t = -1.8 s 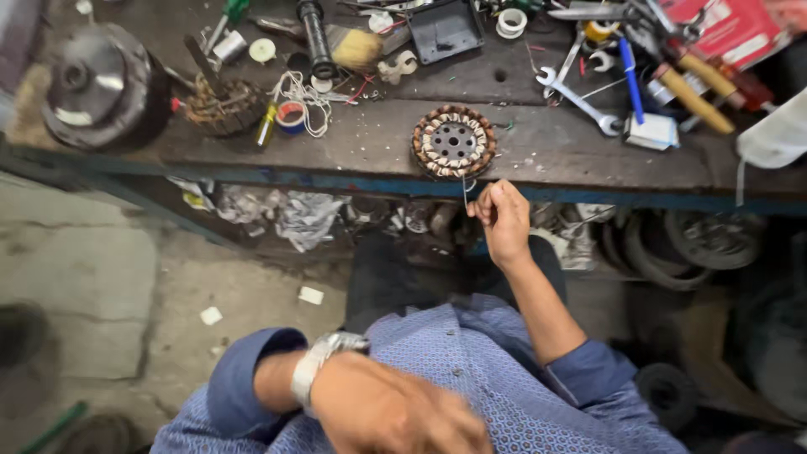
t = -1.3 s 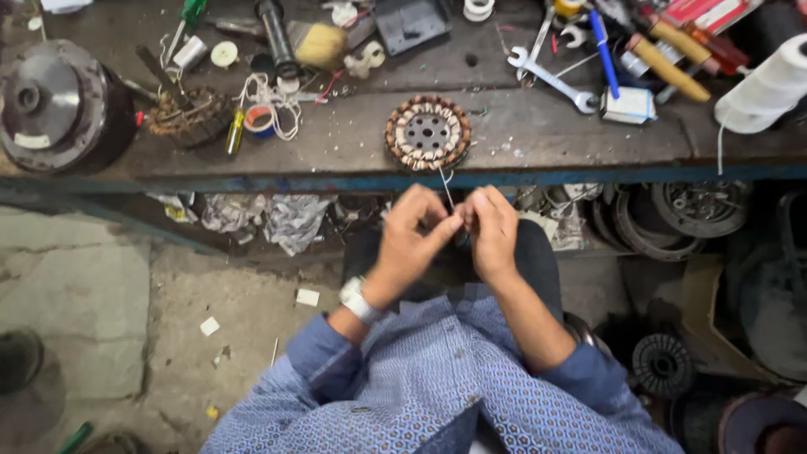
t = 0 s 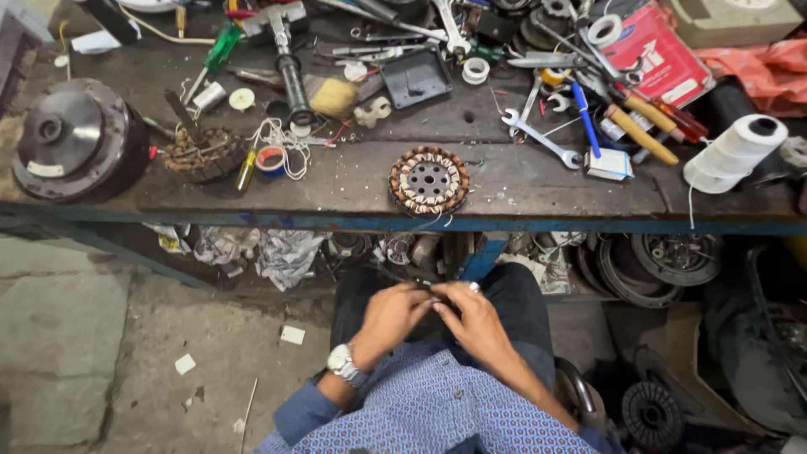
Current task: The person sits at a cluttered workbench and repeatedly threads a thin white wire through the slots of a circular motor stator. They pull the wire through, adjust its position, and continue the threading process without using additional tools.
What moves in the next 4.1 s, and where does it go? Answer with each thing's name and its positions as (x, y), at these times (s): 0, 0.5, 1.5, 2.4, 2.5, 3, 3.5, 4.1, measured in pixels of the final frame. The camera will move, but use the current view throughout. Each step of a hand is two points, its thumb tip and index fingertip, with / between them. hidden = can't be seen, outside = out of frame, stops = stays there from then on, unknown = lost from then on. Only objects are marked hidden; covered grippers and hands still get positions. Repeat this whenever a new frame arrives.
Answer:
thin white wire: (435, 288) (447, 266) (438, 281) (433, 287) (433, 296) (425, 269) (427, 271) (435, 277)
left hand: (429, 305)/(428, 301) (418, 298)/(417, 292) (406, 171)/(395, 178) (402, 170)/(391, 177) (403, 171)/(392, 178) (402, 170)/(393, 176) (404, 169)/(393, 177) (395, 160)/(387, 172)
right hand: (438, 307)/(438, 290) (454, 292)/(454, 290) (476, 243)/(479, 251) (489, 254)/(493, 263) (475, 245)/(478, 253) (457, 247)/(463, 251) (451, 240)/(460, 252) (463, 253)/(469, 265)

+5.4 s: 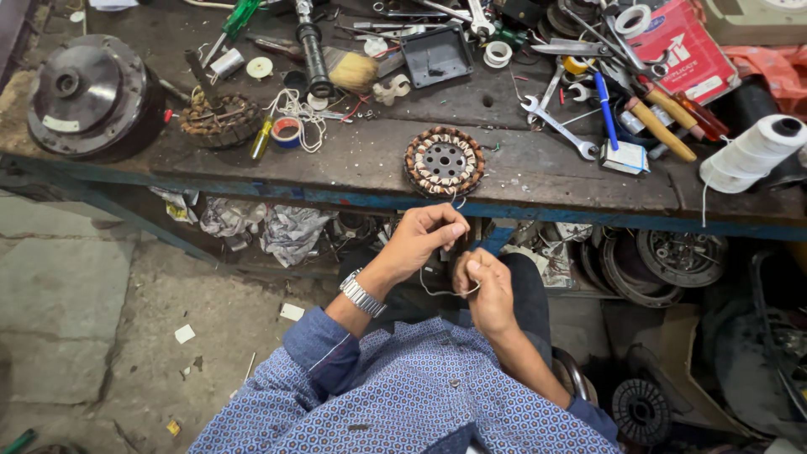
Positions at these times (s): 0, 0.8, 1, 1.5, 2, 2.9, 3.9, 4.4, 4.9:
thin white wire: (427, 291) (445, 285) (442, 276) (433, 263) (440, 273) (439, 260) (438, 267) (435, 260) (429, 265)
left hand: (460, 228)/(463, 232) (446, 190)/(461, 176) (441, 193)/(454, 183) (437, 193)/(447, 184) (436, 194)/(447, 183) stops
right hand: (472, 262)/(472, 279) (483, 259)/(485, 279) (485, 248)/(488, 269) (473, 218)/(478, 235) (479, 213)/(482, 231) (483, 208)/(486, 227) (484, 208)/(490, 229) (485, 209)/(490, 230) (490, 206)/(496, 227)

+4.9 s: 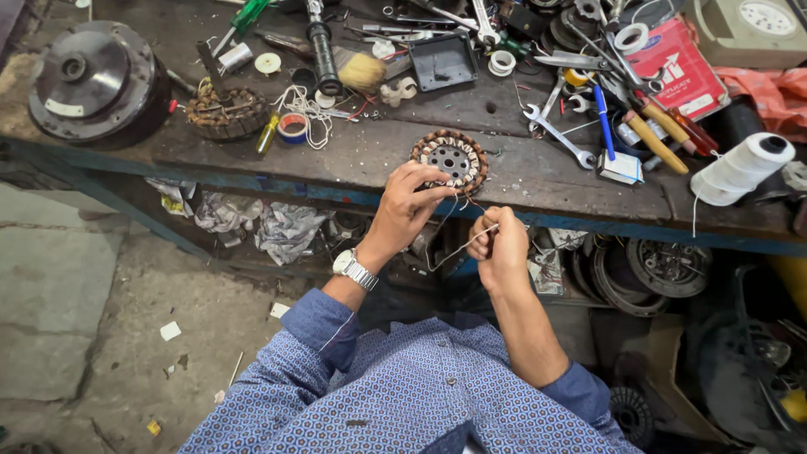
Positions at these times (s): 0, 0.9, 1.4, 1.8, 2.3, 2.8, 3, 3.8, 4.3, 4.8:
thin white wire: (430, 267) (433, 258) (427, 265) (436, 256) (427, 269) (424, 265) (426, 258) (435, 256) (416, 274) (412, 285)
left hand: (438, 202)/(453, 190) (437, 204)/(453, 190) (435, 205)/(457, 193) (437, 208)/(455, 191) (434, 207)/(451, 190) (434, 208)/(453, 190) (435, 208)/(452, 191) (442, 209)/(451, 191) (437, 225)/(439, 204) (434, 217)/(439, 218)
right hand: (492, 212)/(497, 233) (465, 216)/(462, 234) (482, 226)/(479, 248) (484, 220)/(479, 242) (481, 219)/(480, 239) (481, 212)/(476, 232) (464, 217)/(470, 235) (461, 219)/(468, 237) (460, 244)/(461, 263) (444, 258)/(449, 273)

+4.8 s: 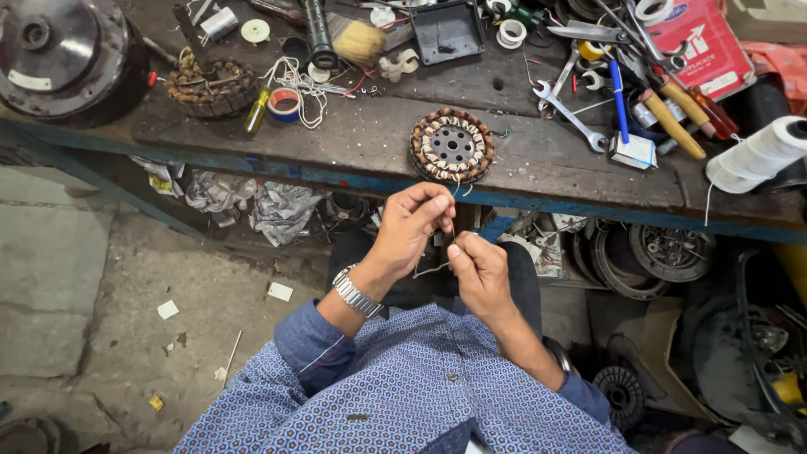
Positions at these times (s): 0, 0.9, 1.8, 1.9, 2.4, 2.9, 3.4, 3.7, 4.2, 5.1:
thin white wire: (419, 274) (444, 245) (434, 245) (435, 248) (425, 251) (440, 243) (430, 250) (448, 239) (442, 238) (468, 223)
left hand: (443, 202)/(449, 203) (377, 94)/(371, 99) (376, 96)/(370, 109) (377, 97)/(370, 111) (376, 96)/(368, 108) (377, 97)/(370, 109) (381, 99)/(372, 109) (384, 99)/(376, 111) (388, 98)/(380, 108) (469, 253)/(469, 252)
right hand: (453, 246)/(458, 261) (488, 213)/(482, 225) (476, 217)/(479, 228) (471, 217)/(477, 226) (476, 213)/(477, 222) (484, 201)/(486, 218) (483, 195)/(476, 213) (484, 192)/(479, 213) (479, 192)/(486, 213) (471, 264)/(473, 265)

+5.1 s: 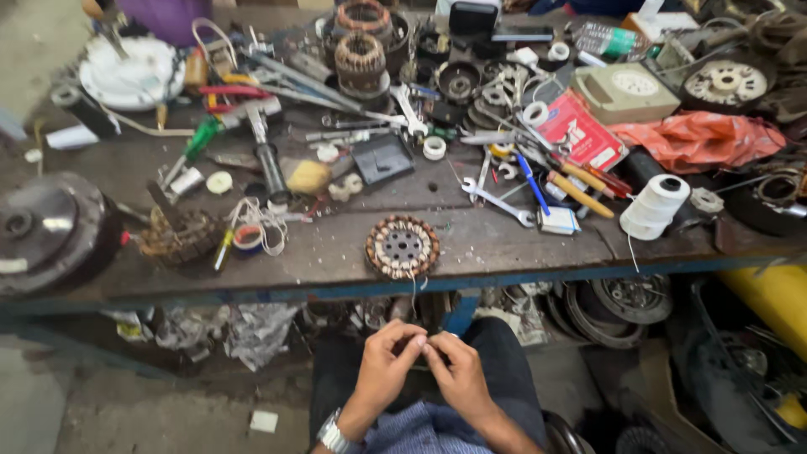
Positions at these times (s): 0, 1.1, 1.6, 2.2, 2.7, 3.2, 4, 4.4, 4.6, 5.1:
thin white wire: (415, 309) (413, 370) (412, 363) (407, 361) (392, 303) (387, 306) (412, 358) (420, 355) (417, 361) (421, 362)
left hand: (421, 336)/(421, 336) (411, 332)/(417, 334) (417, 322)/(424, 321) (421, 321)/(424, 326) (416, 346)/(413, 339) (415, 342)/(419, 349) (410, 331)/(417, 346) (417, 354)/(413, 348) (411, 351)/(409, 344) (409, 340)/(414, 358)
right hand: (426, 347)/(428, 347) (447, 333)/(451, 336) (444, 327)/(447, 326) (426, 331)/(430, 324) (431, 338)/(431, 337) (423, 339)/(428, 339) (434, 341)/(431, 338) (429, 343)/(428, 341) stops

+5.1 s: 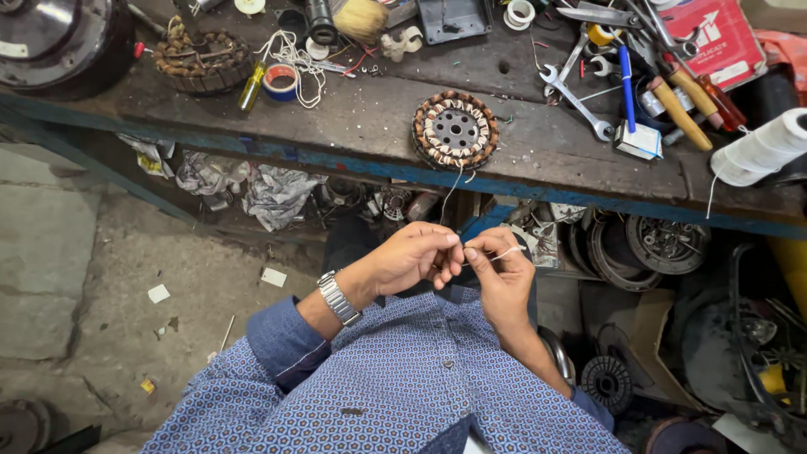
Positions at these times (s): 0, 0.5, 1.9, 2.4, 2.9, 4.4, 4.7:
thin white wire: (459, 264) (443, 284) (437, 270) (447, 255) (438, 256) (427, 230) (424, 226)
left hand: (452, 238)/(453, 258) (446, 255)/(442, 251) (439, 246)/(433, 242) (451, 240)/(454, 233) (450, 226)/(455, 230) (396, 85)/(386, 93) (397, 85)/(386, 95)
right hand: (468, 250)/(470, 247) (461, 248)/(457, 252) (459, 252)/(456, 244) (467, 246)/(464, 242) (470, 245)/(469, 243) (475, 199)/(480, 195) (471, 197)/(477, 194)

